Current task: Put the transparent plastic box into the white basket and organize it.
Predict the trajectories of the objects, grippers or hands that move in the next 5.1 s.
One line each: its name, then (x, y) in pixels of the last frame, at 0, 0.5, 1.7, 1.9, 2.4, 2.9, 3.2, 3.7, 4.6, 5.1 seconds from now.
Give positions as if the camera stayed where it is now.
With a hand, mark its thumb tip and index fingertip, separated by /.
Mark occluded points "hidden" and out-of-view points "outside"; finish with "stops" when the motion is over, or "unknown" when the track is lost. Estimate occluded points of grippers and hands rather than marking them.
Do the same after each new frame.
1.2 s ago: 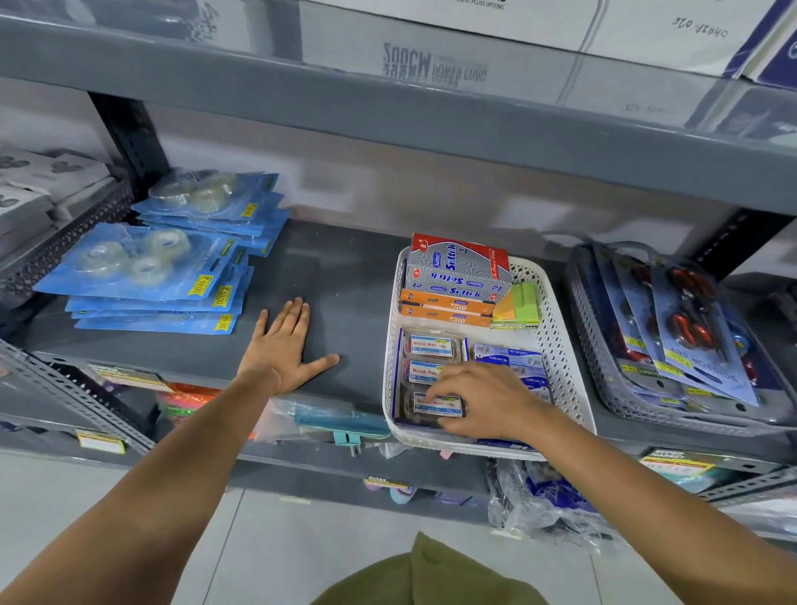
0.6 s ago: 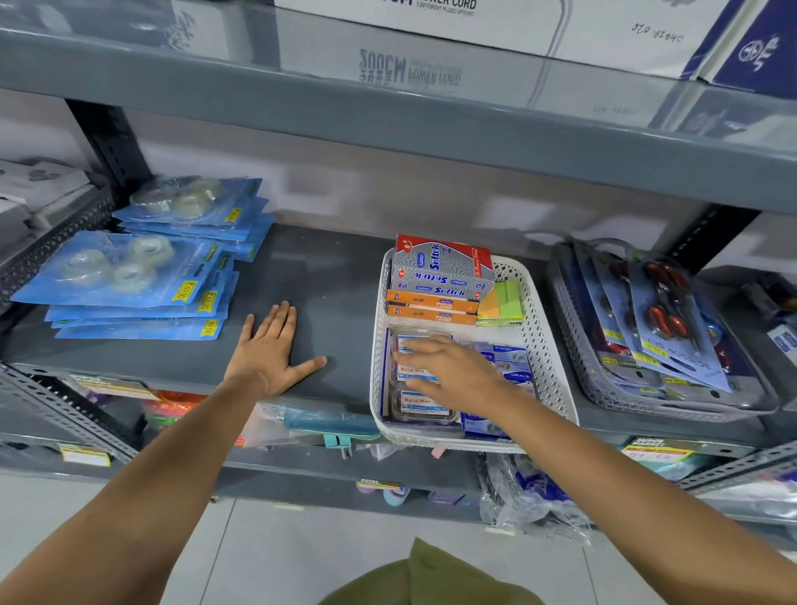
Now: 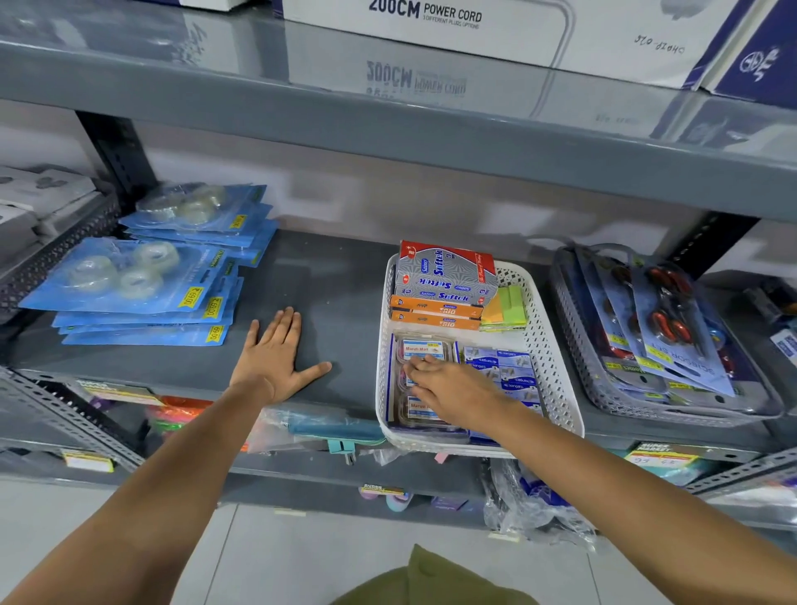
white perforated basket: (473, 355) (473, 355) (473, 355) (473, 355) (473, 355) (473, 355) (474, 358) (474, 351) (466, 323) (470, 327)
row of transparent plastic boxes: (423, 380) (426, 382) (439, 391) (439, 390) (439, 368) (442, 368) (463, 352) stops
pack of small blue boxes: (502, 389) (502, 389) (503, 398) (504, 398) (502, 376) (512, 375) (526, 359) stops
left hand: (327, 361)/(294, 311) (327, 361)/(294, 311) (442, 434)/(436, 343) (443, 434)/(436, 343) (443, 410)/(439, 330) (449, 364)/(441, 315) (374, 339)/(406, 339) (372, 347)/(407, 338) (381, 313)/(424, 313) (383, 347)/(410, 354)
right hand: (412, 384)/(404, 359) (411, 387)/(421, 341) (498, 436)/(481, 372) (499, 434)/(481, 371) (494, 412)/(477, 350) (504, 368)/(506, 322) (584, 366)/(553, 356) (593, 363)/(541, 353) (555, 336)/(549, 330) (560, 369)/(549, 365)

